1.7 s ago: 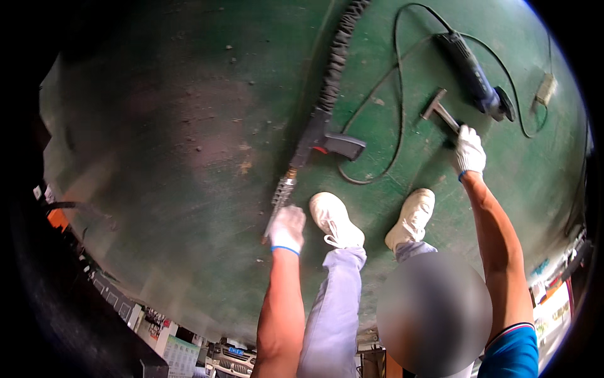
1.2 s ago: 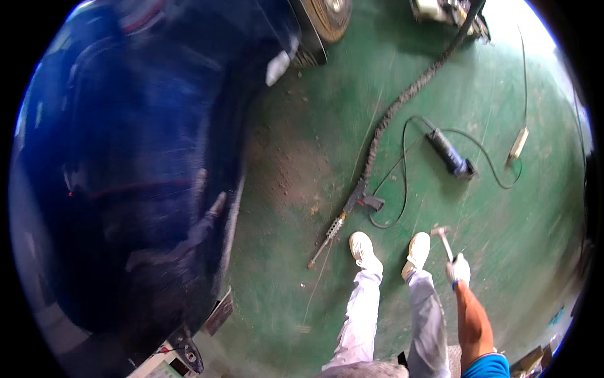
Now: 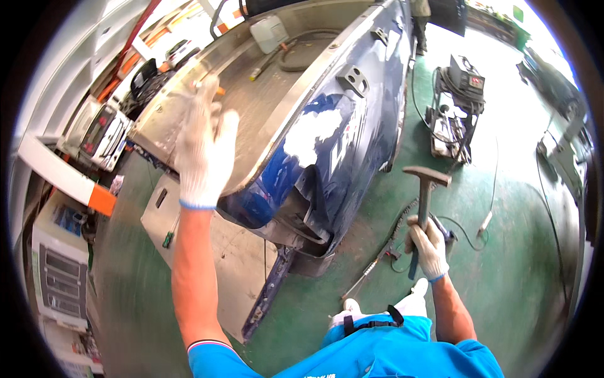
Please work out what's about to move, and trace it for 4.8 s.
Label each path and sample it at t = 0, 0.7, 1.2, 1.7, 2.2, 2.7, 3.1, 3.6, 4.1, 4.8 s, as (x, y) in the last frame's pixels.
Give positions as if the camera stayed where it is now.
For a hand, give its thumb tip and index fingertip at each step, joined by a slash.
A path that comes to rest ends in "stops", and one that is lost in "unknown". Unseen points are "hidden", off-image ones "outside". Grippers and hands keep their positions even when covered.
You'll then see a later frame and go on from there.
metal body hammer: (424, 206) (339, 170) (328, 174) (340, 173) (339, 172) (332, 168) (318, 167) (332, 170) (338, 171) (332, 169)
cigarette with orange filter: (215, 89) (270, 48) (277, 56) (283, 57) (281, 59) (282, 60) (281, 60) (281, 60) (283, 60) (278, 61)
left hand: (233, 112)/(214, 81) (284, 68)/(269, 42) (292, 76)/(280, 48) (294, 77)/(283, 51) (294, 79)/(281, 52) (294, 79)/(280, 53) stops
right hand: (416, 229)/(412, 224) (330, 194)/(336, 185) (326, 197)/(332, 186) (326, 192)/(333, 180) (324, 191)/(331, 180) (321, 189)/(327, 179) (320, 191)/(326, 180) (320, 189)/(326, 180) (321, 188)/(326, 182) (319, 190)/(326, 186)

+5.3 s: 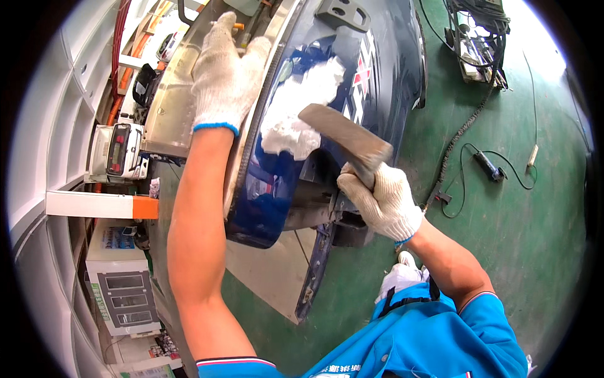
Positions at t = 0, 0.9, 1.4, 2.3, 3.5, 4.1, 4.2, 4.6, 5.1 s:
metal body hammer: (355, 151) (332, 141) (341, 137) (330, 136) (358, 103) (320, 147) (354, 107) (355, 124) (351, 159)
right hand: (340, 179)/(349, 171) (337, 170)/(346, 162) (340, 167)/(350, 158) (342, 155)/(355, 143) (358, 111)/(346, 135) (337, 160)/(337, 175) (351, 126)/(345, 148) (363, 152)/(351, 157) (350, 187)/(353, 173)

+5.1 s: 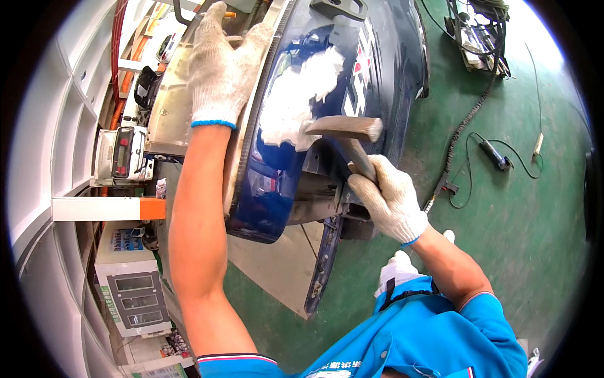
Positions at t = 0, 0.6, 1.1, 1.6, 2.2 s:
metal body hammer: (354, 149) (350, 129) (341, 123) (346, 117) (342, 111)
left hand: (270, 29)/(217, 8) (276, 21)/(226, 1) (275, 15)/outside stops
right hand: (355, 178)/(357, 163) (345, 160)/(357, 150) (336, 157)/(348, 147) (337, 152)/(353, 142) (339, 142)/(354, 134)

